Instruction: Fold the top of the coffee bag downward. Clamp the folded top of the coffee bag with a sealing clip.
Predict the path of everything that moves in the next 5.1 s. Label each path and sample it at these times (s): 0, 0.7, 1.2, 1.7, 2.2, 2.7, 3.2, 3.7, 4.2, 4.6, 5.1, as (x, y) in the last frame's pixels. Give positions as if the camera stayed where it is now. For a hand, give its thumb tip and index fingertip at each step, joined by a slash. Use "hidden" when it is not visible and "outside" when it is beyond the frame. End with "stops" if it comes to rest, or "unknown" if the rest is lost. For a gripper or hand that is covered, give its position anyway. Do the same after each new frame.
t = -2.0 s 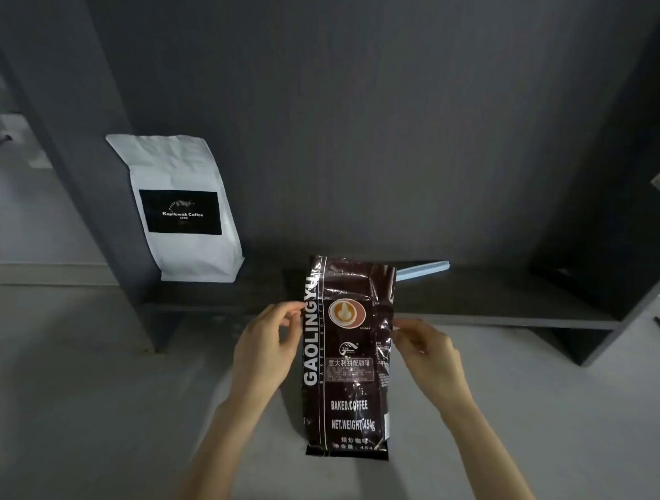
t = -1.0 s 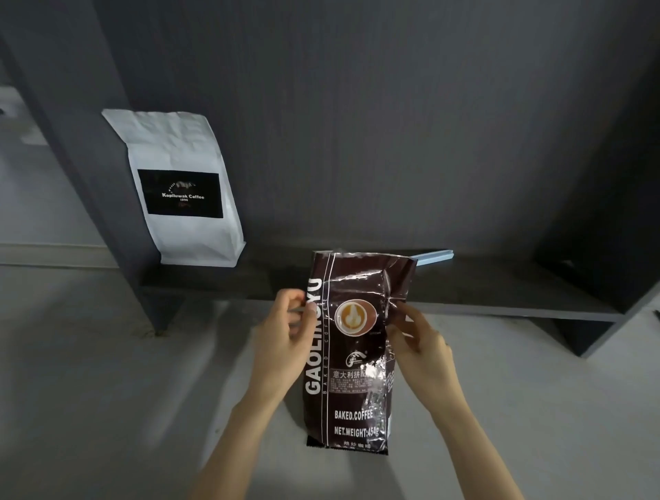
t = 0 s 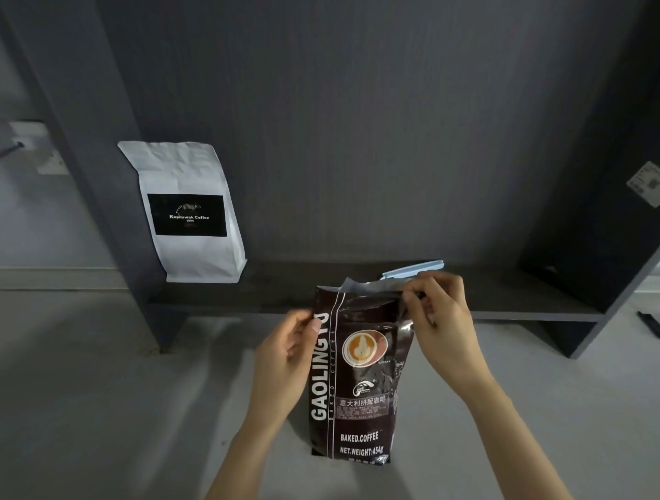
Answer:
dark brown coffee bag: (357, 375) (361, 377) (366, 377) (363, 384) (360, 399) (361, 399) (359, 393) (360, 353) (356, 347) (357, 348) (363, 358)
light blue sealing clip: (412, 269) (412, 269) (412, 269) (412, 269) (412, 269) (412, 269) (412, 269) (412, 269) (412, 269) (410, 277) (390, 281)
left hand: (320, 321)/(329, 320) (323, 325)/(332, 326) (329, 330)/(335, 323) (323, 335)/(327, 328) (329, 344)/(332, 340) (336, 368)/(335, 342) (332, 360)/(330, 359) (332, 330)/(334, 321) (331, 322)/(333, 309) (332, 325)/(335, 310) (335, 328)/(341, 327)
right hand: (405, 292)/(400, 296) (391, 337)/(413, 304) (402, 339)/(400, 336) (402, 343)/(402, 344) (412, 338)/(395, 349) (387, 374)/(388, 358) (393, 359)/(385, 349) (391, 327)/(381, 320) (417, 284)/(401, 256) (414, 280)/(400, 273) (395, 289)/(388, 269)

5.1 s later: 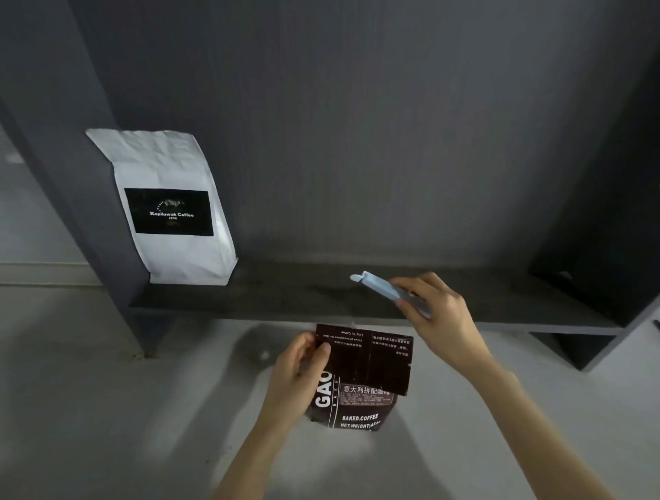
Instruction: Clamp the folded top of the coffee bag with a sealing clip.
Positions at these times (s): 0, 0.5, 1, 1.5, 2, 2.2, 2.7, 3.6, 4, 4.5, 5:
dark brown coffee bag: (359, 378) (358, 397) (357, 397) (357, 397) (356, 391) (357, 392) (357, 391) (354, 387) (355, 388) stops
light blue sealing clip: (392, 293) (379, 360) (380, 369) (380, 373) (382, 391) (388, 393) (432, 356) (361, 341) (359, 345) (360, 349) (361, 350)
left hand: (330, 343)/(336, 344) (345, 351)/(347, 326) (327, 339)/(349, 340) (328, 339)/(350, 342) (322, 329)/(341, 333) (322, 328)/(339, 331) (334, 371)/(322, 319) (326, 375)/(294, 321) (326, 374)/(306, 323) (321, 361)/(319, 334) (319, 353)/(319, 329)
right hand: (397, 301)/(390, 278) (389, 361)/(371, 341) (382, 378)/(370, 348) (390, 377)/(376, 357) (384, 422)/(381, 395) (416, 423)/(402, 409) (478, 371)/(466, 359) (397, 339)/(389, 320) (395, 342)/(390, 332) (397, 344)/(392, 332) (400, 347)/(395, 336)

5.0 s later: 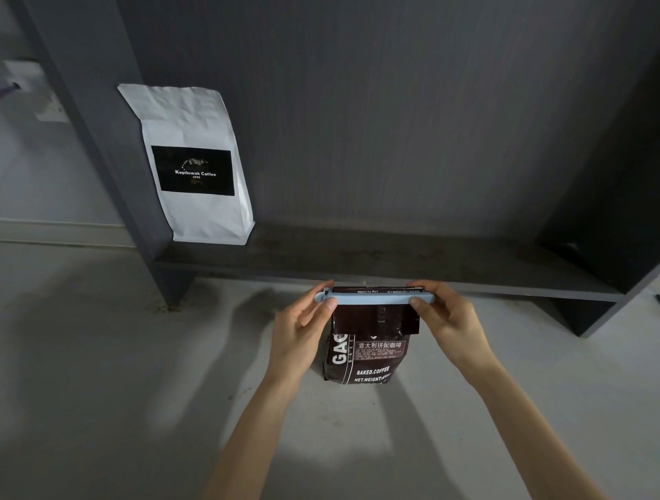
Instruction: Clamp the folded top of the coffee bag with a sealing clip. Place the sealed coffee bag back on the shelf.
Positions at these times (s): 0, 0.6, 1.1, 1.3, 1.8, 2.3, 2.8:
dark brown coffee bag: (369, 335) (371, 337) (369, 330) (366, 325) (360, 323) (312, 238) (285, 181)
light blue sealing clip: (374, 298) (376, 300) (373, 285) (368, 277) (361, 272) (311, 181) (280, 128)
left hand: (336, 300)/(336, 279) (335, 299)/(339, 288) (352, 328)/(340, 293) (349, 355)/(344, 319) (341, 347)/(327, 323) (282, 272)/(273, 240) (261, 213)/(252, 187)
right hand: (410, 298)/(406, 288) (412, 301)/(409, 292) (401, 321)/(407, 287) (390, 345)/(393, 313) (394, 345)/(383, 313) (358, 261)/(338, 235) (320, 198)/(308, 178)

